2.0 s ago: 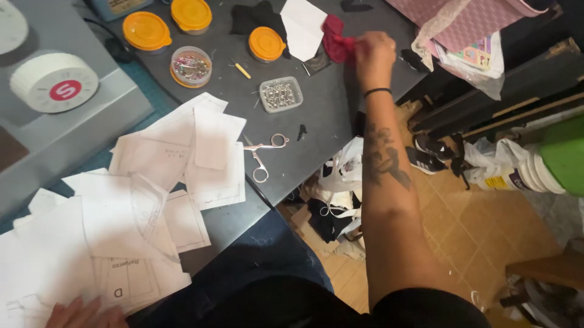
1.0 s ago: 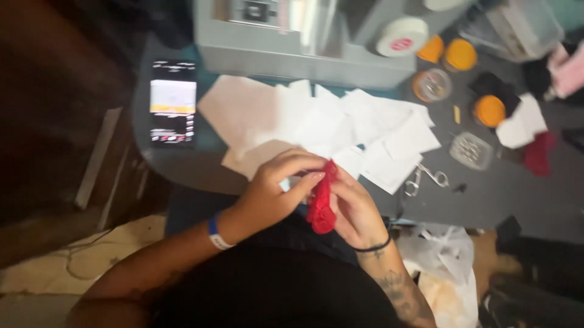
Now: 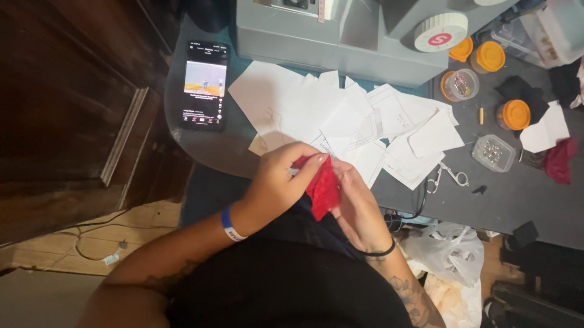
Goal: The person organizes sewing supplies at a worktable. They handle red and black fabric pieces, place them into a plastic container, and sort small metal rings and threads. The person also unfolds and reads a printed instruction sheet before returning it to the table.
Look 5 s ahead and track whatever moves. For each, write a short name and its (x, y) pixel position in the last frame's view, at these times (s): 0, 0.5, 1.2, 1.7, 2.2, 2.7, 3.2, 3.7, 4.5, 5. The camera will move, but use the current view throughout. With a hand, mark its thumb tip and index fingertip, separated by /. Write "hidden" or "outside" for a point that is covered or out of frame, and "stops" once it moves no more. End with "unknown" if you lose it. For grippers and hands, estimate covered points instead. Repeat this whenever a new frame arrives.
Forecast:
bright red lace fabric piece: (321, 186) (317, 175) (323, 166) (327, 180) (423, 158) (372, 209) (326, 195) (337, 193) (355, 192) hidden
burgundy fabric piece: (560, 160) (560, 160) (560, 160) (560, 160) (560, 160) (560, 160) (559, 156) outside (509, 232) (421, 206)
left hand: (323, 158)/(323, 160) (303, 144)/(299, 158) (296, 138)/(291, 155) (315, 150)/(317, 160) (331, 175)/(330, 174) (353, 177)/(373, 181) (319, 166)/(336, 162) (335, 173)/(340, 171) (349, 160)/(364, 161) (393, 151)/(431, 162)
right hand: (339, 176)/(329, 167) (335, 192)/(349, 160) (366, 179)/(373, 160) (371, 171)/(349, 158) (451, 164)/(456, 165) (397, 198)/(413, 164) (546, 176)/(554, 167) outside (529, 185)/(530, 186) (449, 159)/(444, 163)

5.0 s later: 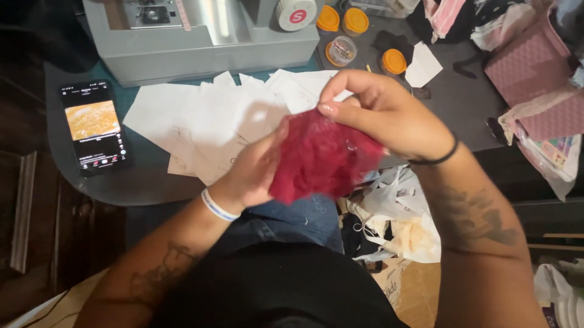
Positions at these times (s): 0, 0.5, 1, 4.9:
burgundy fabric piece: (324, 157) (289, 185) (258, 174) hidden
left hand: (286, 120)/(322, 118) (299, 176)/(302, 161) (245, 156)/(267, 156) unknown
right hand: (326, 108)/(325, 113) (303, 153)/(284, 132) (275, 174)/(263, 171) (358, 136)/(349, 132)

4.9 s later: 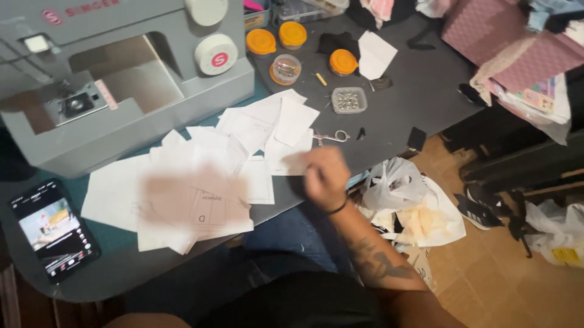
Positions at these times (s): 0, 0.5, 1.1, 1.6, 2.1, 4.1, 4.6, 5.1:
plain black fabric piece: (338, 43) (334, 42) (403, 16) (287, 198) (314, 214) (276, 234) (323, 241) (375, 215)
black lace strip: hidden hidden (341, 41) (341, 41) (341, 41) (534, 126) (271, 216) (311, 224)
right hand: (313, 158)/(302, 157) (346, 37)/(359, 33) outside (320, 172)/(322, 156) (325, 193)/(331, 175) outside (329, 200)/(323, 179) (362, 202)/(356, 194)

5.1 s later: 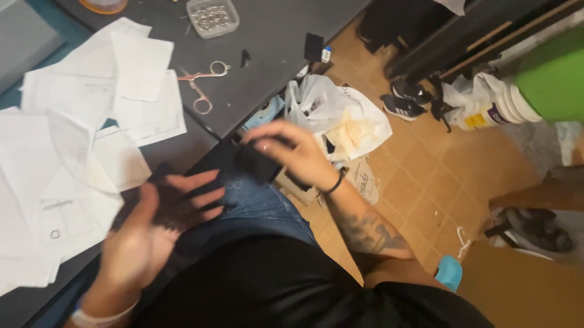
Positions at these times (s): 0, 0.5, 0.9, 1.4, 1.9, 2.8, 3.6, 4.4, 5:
plain black fabric piece: (257, 162) (318, 120) (318, 94) (310, 117) (310, 117) (310, 117) (310, 117) hidden hidden
black lace strip: (173, 202) (140, 227) (152, 226) (154, 223) (223, 158) (335, 136) (335, 136) hidden hidden
small black rectangular fabric tab: (314, 47) (314, 47) (314, 47) (314, 47) (314, 47) (314, 47) (220, 165) (136, 236) (119, 226)
left hand: (147, 186)/(193, 187) (117, 212)/(170, 214) (135, 211)/(183, 217) (150, 199)/(199, 200) (256, 168)/(264, 136) (220, 208)/(228, 199) (221, 204)/(217, 172) (134, 237)/(148, 220) (116, 244)/(110, 216)
right hand: (262, 143)/(251, 136) (320, 115)/(310, 103) (326, 93)/(332, 83) (329, 90)/(343, 85) (251, 189)/(241, 167) (340, 91)/(353, 67) (232, 163)/(230, 165) outside outside

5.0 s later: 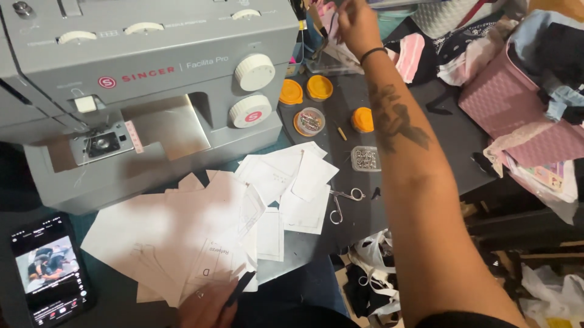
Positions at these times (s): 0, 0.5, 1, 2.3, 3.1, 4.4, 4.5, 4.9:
small black rectangular fabric tab: (239, 288) (239, 287) (240, 286) (246, 268) (233, 293) (243, 290) (242, 298) (218, 278)
open translucent plastic tub: (338, 44) (345, 43) (351, 42) hidden (420, 136) stops
clear lidded compartment box: (328, 64) (328, 64) (328, 64) (328, 64) (339, 59) (345, 208) (279, 271) (226, 295)
left hand: (232, 304)/(239, 277) (233, 301)/(235, 280) (236, 293)/(241, 275) (232, 285)/(233, 269) (234, 295)/(237, 282) (228, 309)/(231, 295) (224, 320)/(235, 305) (206, 300)/(204, 312)
right hand: (343, 10)/(342, 11) (311, 9)/(310, 7) (376, 46)/(376, 57) unknown

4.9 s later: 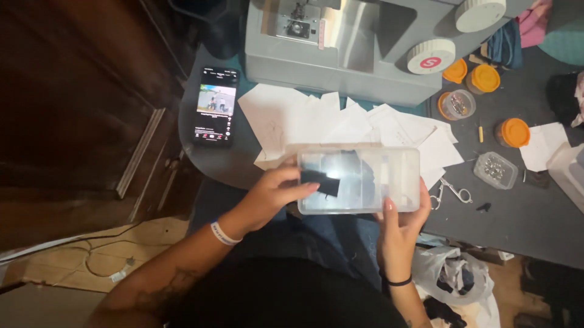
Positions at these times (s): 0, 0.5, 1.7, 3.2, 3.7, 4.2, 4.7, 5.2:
small black rectangular fabric tab: (320, 183) (325, 172) (278, 219) hidden hidden hidden hidden (258, 131)
clear lidded compartment box: (359, 180) (343, 170) (343, 165) (344, 169) (346, 170) stops
left hand: (316, 187)/(309, 195) (318, 175)/(308, 180) (289, 218)/(282, 221) (314, 192)/(324, 174) (317, 191)/(327, 172) (335, 168)/(339, 139) (345, 100)/(336, 107) (280, 134)/(272, 119)
right hand: (389, 202)/(418, 183) (359, 211)/(398, 189) (359, 206)/(371, 193) (366, 205)/(389, 190) (370, 207)/(397, 188) (370, 203)/(406, 193) (366, 206)/(382, 204) (365, 204)/(386, 198)

